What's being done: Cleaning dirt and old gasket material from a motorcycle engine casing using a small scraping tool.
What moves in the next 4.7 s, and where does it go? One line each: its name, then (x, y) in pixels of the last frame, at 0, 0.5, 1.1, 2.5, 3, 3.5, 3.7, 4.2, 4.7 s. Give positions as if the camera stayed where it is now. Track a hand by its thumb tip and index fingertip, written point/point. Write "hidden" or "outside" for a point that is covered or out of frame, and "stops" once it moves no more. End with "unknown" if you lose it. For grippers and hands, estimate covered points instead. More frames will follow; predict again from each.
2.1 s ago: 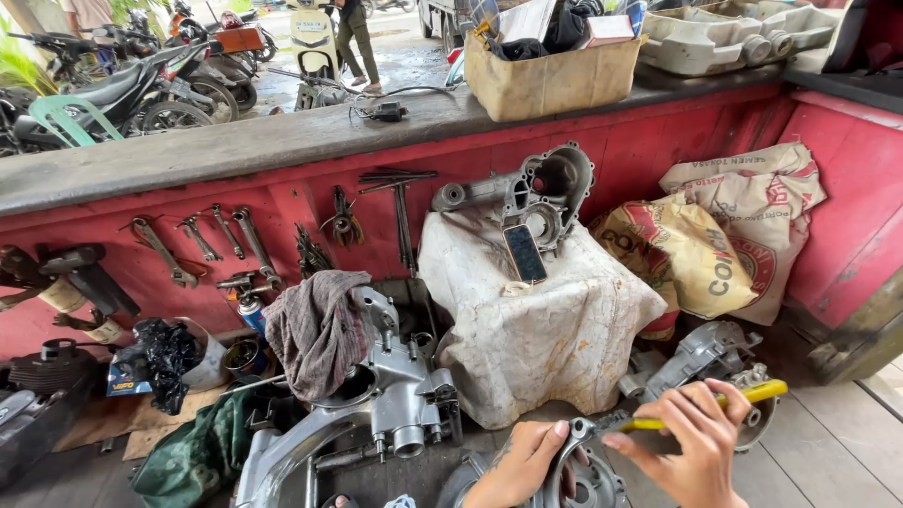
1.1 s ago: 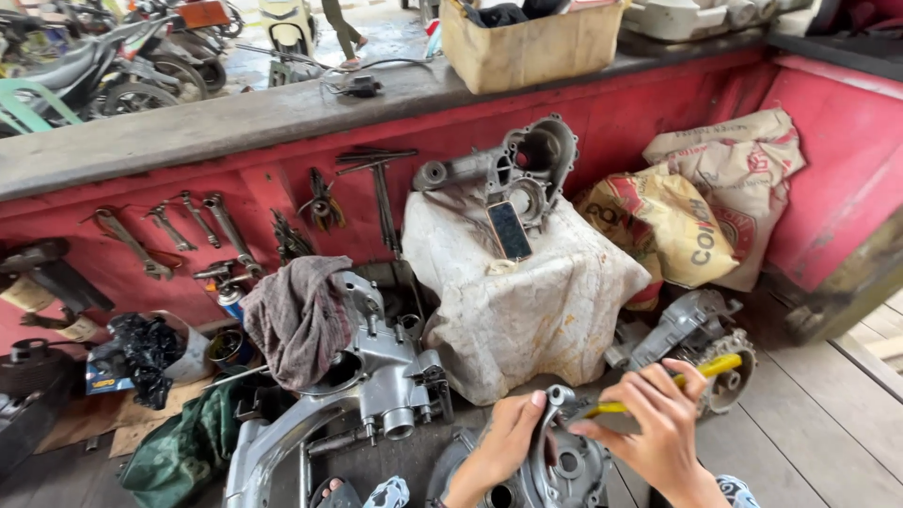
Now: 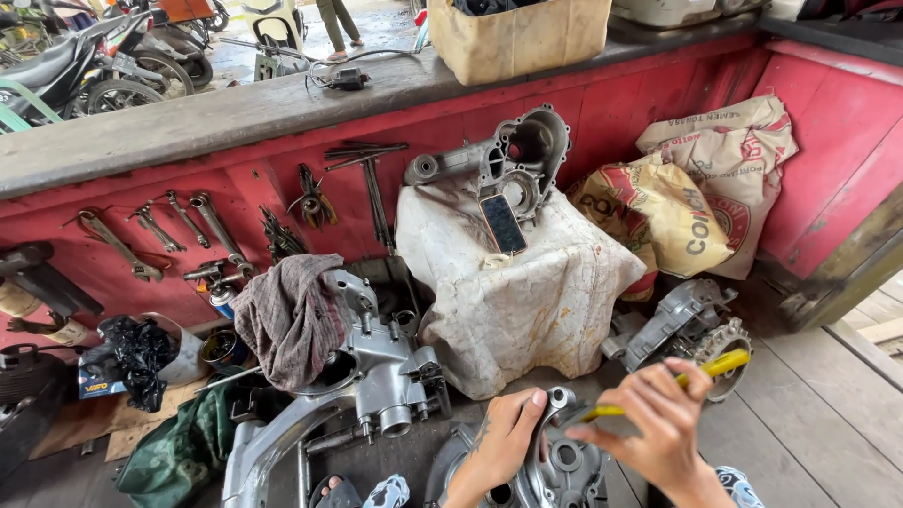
yellow-handled wire brush: (660, 389) (653, 392) (651, 390) (661, 379) (663, 379) (656, 372) (641, 370) (595, 389) (587, 392)
curved metal casing piece: (538, 446) (537, 444) (534, 446) (529, 412) (536, 418) (525, 402) (524, 398) (521, 383) (530, 393)
left hand: (546, 391)/(538, 436) (544, 391)/(535, 437) (543, 393)/(542, 434) (549, 405)/(537, 407) (556, 412)/(539, 410) (536, 400)/(533, 384) (543, 392)/(530, 395) (533, 383)/(535, 386) (549, 394)/(541, 389)
right hand: (563, 430)/(601, 407) (564, 428)/(603, 415) (566, 431)/(598, 409) (564, 412)/(599, 396) (575, 406)/(614, 399) (569, 391)/(605, 385) (610, 365)/(613, 366) (591, 392)/(605, 367) (575, 393)/(581, 368)

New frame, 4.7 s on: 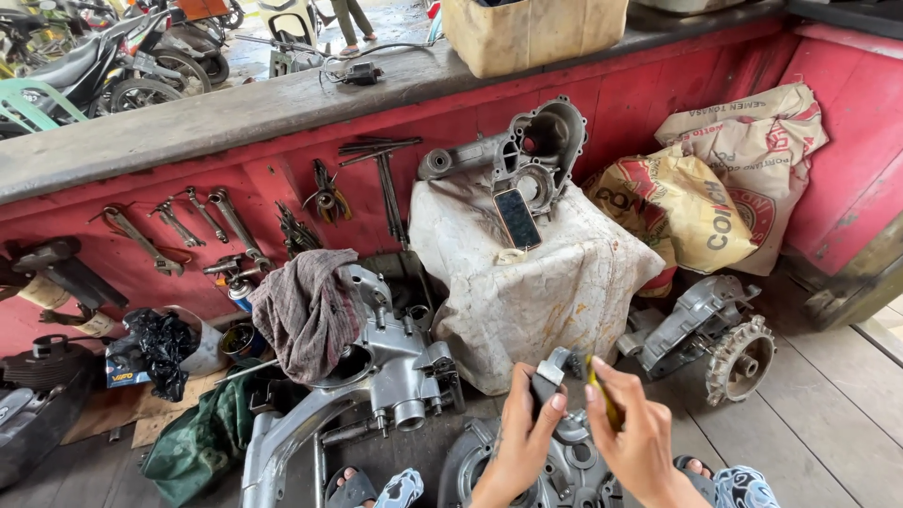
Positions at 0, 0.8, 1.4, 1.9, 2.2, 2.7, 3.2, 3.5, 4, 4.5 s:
yellow-handled wire brush: (601, 392) (590, 405) (600, 396) (592, 402) (589, 401) (594, 400) (602, 393) (647, 369) (665, 379) (676, 374)
curved metal casing piece: (542, 392) (544, 392) (541, 387) (545, 388) (540, 388) (542, 386) (539, 389) (543, 398) (513, 385) (517, 378)
left hand: (561, 394)/(553, 388) (557, 393)/(554, 392) (552, 389)/(552, 392) (554, 390)/(552, 395) (549, 389)/(549, 392) (550, 386)/(548, 393) (549, 391)/(546, 394) (583, 409)/(554, 385) (554, 389)/(560, 380) (532, 392)/(556, 379)
right hand: (588, 393)/(595, 368) (580, 405)/(582, 381) (589, 394)/(589, 371) (582, 406)/(584, 379) (576, 407)/(582, 380) (584, 403)/(585, 377) (591, 395)/(592, 366) (635, 375)/(650, 354) (599, 381)/(621, 378) (598, 377)/(625, 374)

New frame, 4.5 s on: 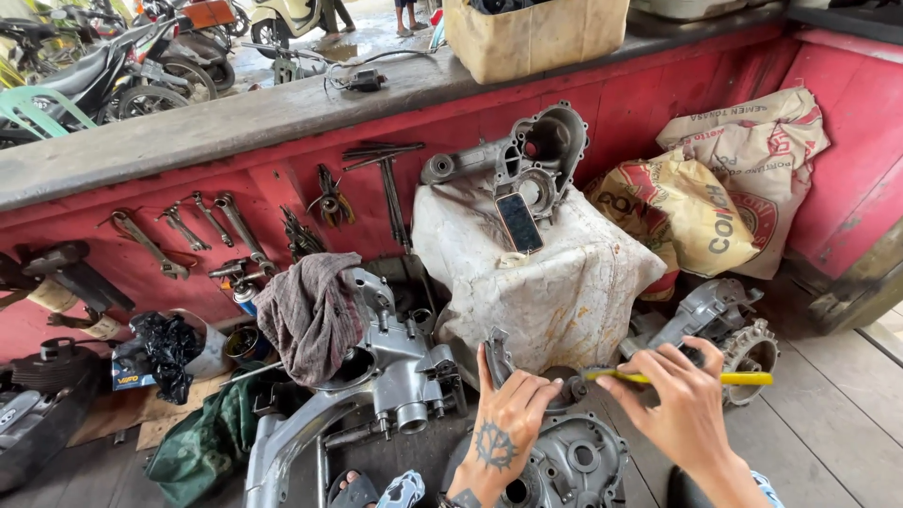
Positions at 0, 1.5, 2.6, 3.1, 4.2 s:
curved metal casing piece: (519, 381) (534, 396) (558, 423) (555, 425) (566, 415)
left hand: (534, 396)/(557, 382) (574, 405)/(550, 375) (598, 434)/(574, 406) (590, 427)/(565, 406) (597, 427)/(577, 392)
right hand: (599, 380)/(627, 378) (633, 375)/(637, 379) (608, 395)/(632, 389) (604, 397)/(628, 388) (599, 390)/(631, 390)

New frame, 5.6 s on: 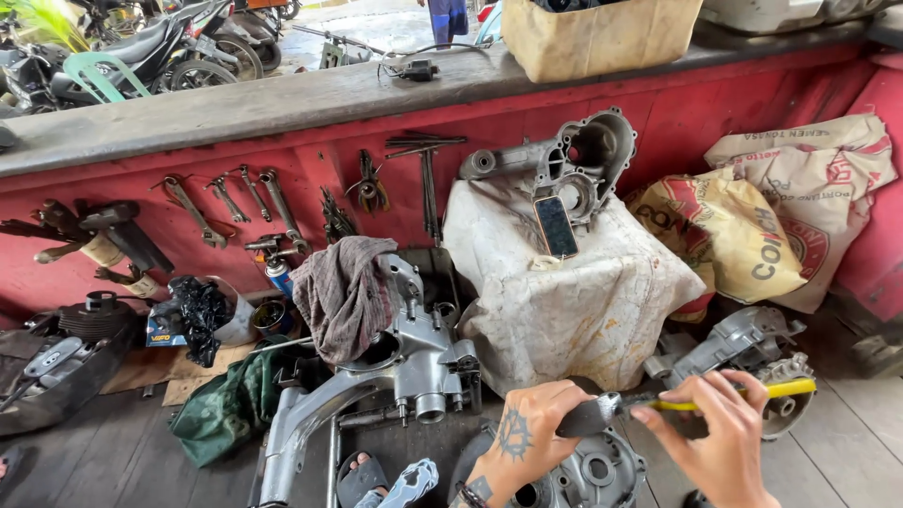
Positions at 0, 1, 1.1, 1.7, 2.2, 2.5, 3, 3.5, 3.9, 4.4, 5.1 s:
yellow-handled wire brush: (717, 398) (712, 397) (711, 407) (703, 405) (701, 409) (701, 409) (724, 393) (714, 404) (729, 413) (756, 391) (688, 431)
curved metal casing piece: (576, 419) (575, 417) (578, 419) (585, 427) (583, 424) (582, 423) (562, 398) (583, 471) (588, 469) (596, 458) (600, 454)
left hand: (584, 418)/(591, 405) (587, 414)/(588, 402) (584, 412)/(588, 402) (591, 422)/(602, 413) (592, 418)/(599, 408) (591, 419)/(597, 410) (583, 400)/(588, 383) (608, 408)/(655, 430) (621, 427)/(639, 396) (616, 409)/(639, 448) (617, 407)/(641, 442)
right hand: (634, 410)/(669, 410) (624, 414)/(659, 415) (621, 425)/(652, 419) (635, 417)/(660, 423) (625, 426)/(648, 425) (628, 427)/(649, 421) (679, 390)/(689, 397) (689, 390)/(686, 407) (667, 402)/(677, 416) (690, 377)/(713, 380) (631, 426)/(622, 408)

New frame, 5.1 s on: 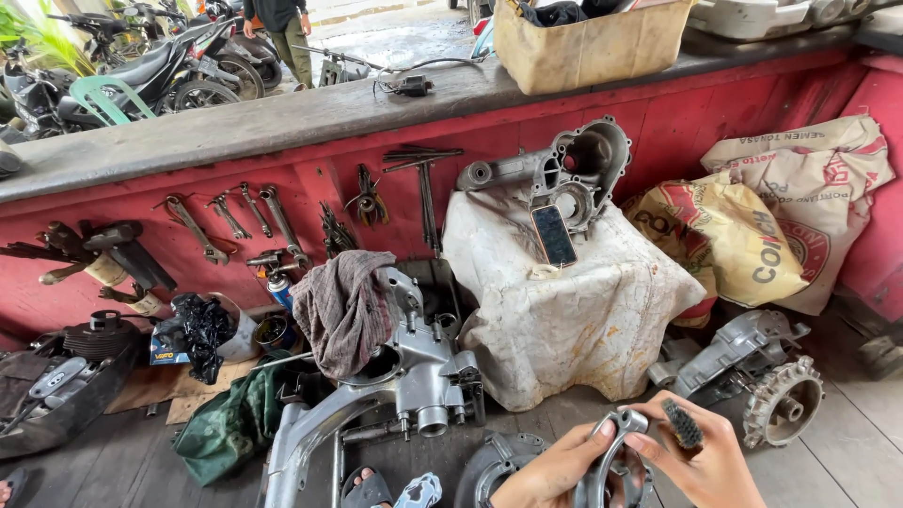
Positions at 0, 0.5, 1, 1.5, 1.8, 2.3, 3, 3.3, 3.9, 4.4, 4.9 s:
yellow-handled wire brush: (689, 440) (674, 446) (684, 414) (714, 406) stops
left hand: (616, 417)/(642, 452) (622, 431)/(634, 431) (605, 415)/(624, 381) (609, 424)/(630, 381) (610, 430)/(637, 396) (605, 430)/(633, 400) (610, 431)/(638, 393) (606, 432)/(633, 393) (604, 436)/(626, 402) stops
right hand: (631, 436)/(622, 418) (626, 420)/(650, 426) (632, 431)/(647, 402) (658, 417)/(671, 397) (646, 423)/(677, 396) (638, 434)/(670, 410) (646, 430)/(674, 395) (645, 429)/(673, 395) (631, 446)/(658, 406) (632, 439)/(662, 407) (638, 432)/(669, 400)

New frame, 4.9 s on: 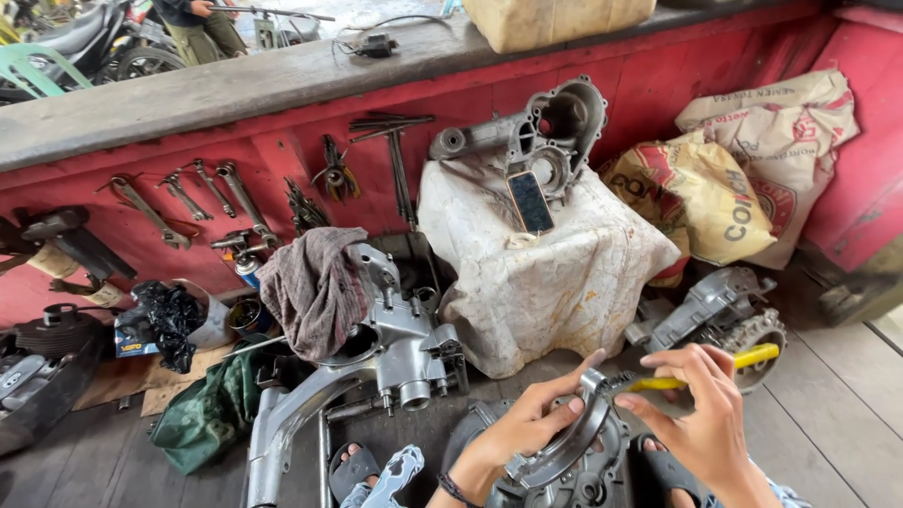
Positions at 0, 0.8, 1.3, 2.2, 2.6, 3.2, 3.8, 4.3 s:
yellow-handled wire brush: (691, 373) (694, 374) (696, 371) (701, 371) (688, 374) (709, 363) (674, 367) (703, 359)
curved metal casing piece: (574, 440) (576, 441) (574, 436) (579, 437) (572, 434) (583, 437) (556, 424) (558, 420)
left hand: (585, 403)/(606, 368) (589, 404)/(607, 361) (589, 407)/(612, 378) (587, 402)/(608, 384) (580, 400)/(598, 360) (591, 408)/(612, 392) (577, 385)/(589, 372) (572, 390)/(594, 384)
right hand: (618, 399)/(649, 365) (615, 402)/(641, 366) (620, 395)/(644, 365) (627, 390)/(658, 362) (615, 395)/(642, 368) (647, 381)/(675, 350) (614, 393)/(643, 377) (639, 380)/(667, 345)

